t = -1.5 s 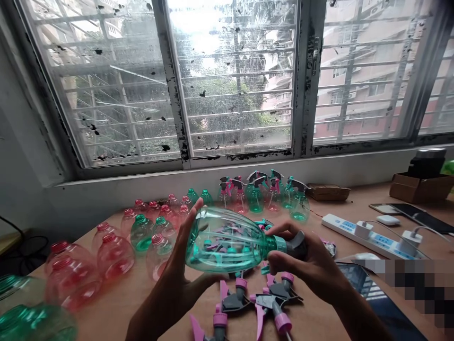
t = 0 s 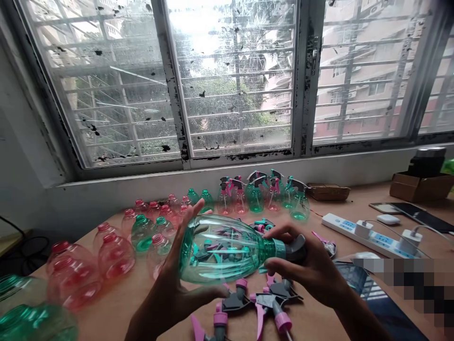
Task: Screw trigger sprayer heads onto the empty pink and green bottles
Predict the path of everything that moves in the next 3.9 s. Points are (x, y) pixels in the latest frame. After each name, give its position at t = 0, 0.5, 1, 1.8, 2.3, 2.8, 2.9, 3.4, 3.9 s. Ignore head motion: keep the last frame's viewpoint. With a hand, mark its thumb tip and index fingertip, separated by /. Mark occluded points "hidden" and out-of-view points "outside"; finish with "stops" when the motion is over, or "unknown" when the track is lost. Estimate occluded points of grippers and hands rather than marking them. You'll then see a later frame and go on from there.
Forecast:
left hand: (226, 292)/(193, 212) (225, 280)/(196, 210) (228, 284)/(196, 211) (217, 266)/(188, 217) (218, 268)/(187, 218) (215, 265)/(190, 218) (213, 262)/(186, 217) (217, 265)/(187, 216) (216, 265)/(185, 220)
right hand: (261, 264)/(264, 245) (258, 266)/(265, 248) (257, 262)/(263, 246) (266, 261)/(268, 246) (266, 256)/(269, 246) (263, 260)/(268, 245) (264, 258)/(268, 244) (261, 262)/(266, 247) (265, 260)/(269, 244)

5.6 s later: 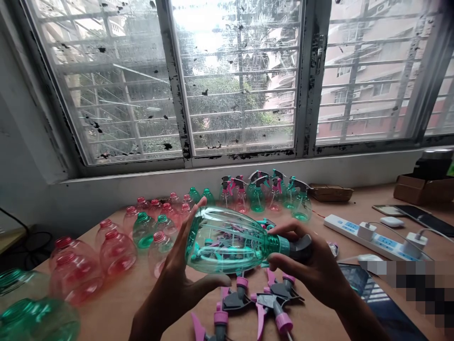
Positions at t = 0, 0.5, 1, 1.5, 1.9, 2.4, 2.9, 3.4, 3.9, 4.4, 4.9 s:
left hand: (226, 271)/(198, 209) (232, 279)/(196, 207) (209, 246)/(196, 208) (216, 260)/(194, 211) (223, 270)/(196, 206) (228, 280)/(203, 210) (229, 282)/(193, 207) (229, 275)/(188, 206) (231, 280)/(193, 207) (228, 275)/(193, 208) (229, 277)/(198, 207)

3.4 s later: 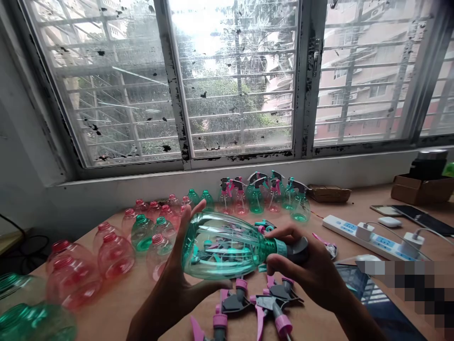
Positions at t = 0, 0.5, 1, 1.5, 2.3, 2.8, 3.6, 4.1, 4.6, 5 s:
translucent green bottle: (223, 246) (225, 245) (225, 245) (224, 244) (223, 245) (223, 247) (228, 236) stops
left hand: (228, 277)/(187, 208) (230, 282)/(192, 209) (227, 277)/(192, 210) (228, 279)/(197, 209) (217, 258)/(194, 210) (221, 262)/(191, 211) (216, 252)/(197, 210) (218, 254)/(195, 210) (216, 253)/(196, 209) (219, 256)/(195, 207)

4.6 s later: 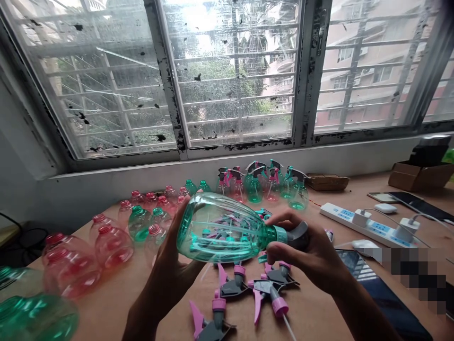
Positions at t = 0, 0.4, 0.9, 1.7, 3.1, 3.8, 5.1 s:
left hand: (212, 244)/(189, 199) (215, 246)/(188, 198) (207, 243)/(186, 202) (219, 255)/(190, 197) (208, 244)/(189, 204) (226, 267)/(185, 198) (213, 248)/(186, 202)
right hand: (262, 245)/(264, 232) (262, 244)/(264, 232) (265, 244)/(266, 231) (255, 250)/(260, 233) (269, 242)/(269, 229) (259, 246)/(266, 234) (266, 250)/(267, 234)

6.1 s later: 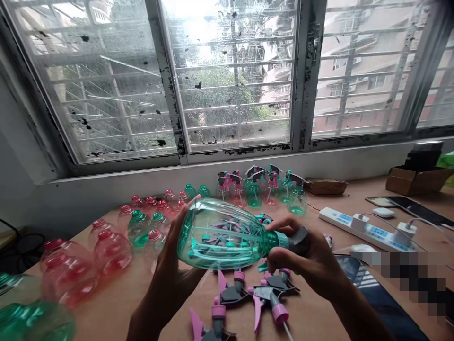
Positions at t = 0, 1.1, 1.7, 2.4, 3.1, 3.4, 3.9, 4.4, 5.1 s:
translucent green bottle: (221, 234) (220, 234) (218, 237) (222, 235) (224, 244) (222, 242) (221, 237) (222, 238) (222, 241)
left hand: (213, 249)/(186, 207) (225, 260)/(197, 205) (230, 274)/(190, 202) (216, 253)/(192, 206) (217, 263)/(184, 214) (220, 263)/(191, 206) (219, 255)/(191, 203) (220, 256)/(191, 204) (217, 256)/(188, 206)
right hand: (263, 254)/(266, 237) (257, 255)/(263, 236) (255, 259)/(261, 239) (256, 255)/(261, 235) (265, 246)/(267, 234) (261, 249)/(265, 236) (261, 251)/(265, 235) stops

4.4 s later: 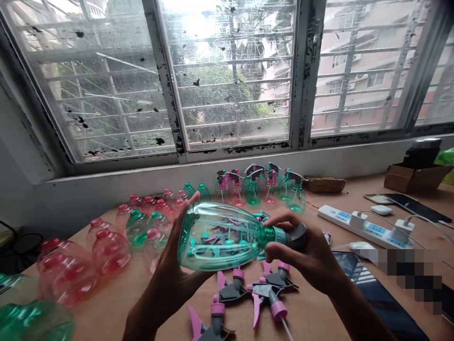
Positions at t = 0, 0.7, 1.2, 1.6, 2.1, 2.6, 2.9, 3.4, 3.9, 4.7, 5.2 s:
left hand: (218, 255)/(189, 203) (216, 255)/(185, 205) (209, 252)/(183, 209) (210, 250)/(187, 207) (210, 251)/(189, 207) (210, 248)/(189, 205) (215, 254)/(190, 206) (227, 268)/(195, 203) (225, 268)/(195, 203) (221, 264)/(189, 204) (218, 275)/(191, 202)

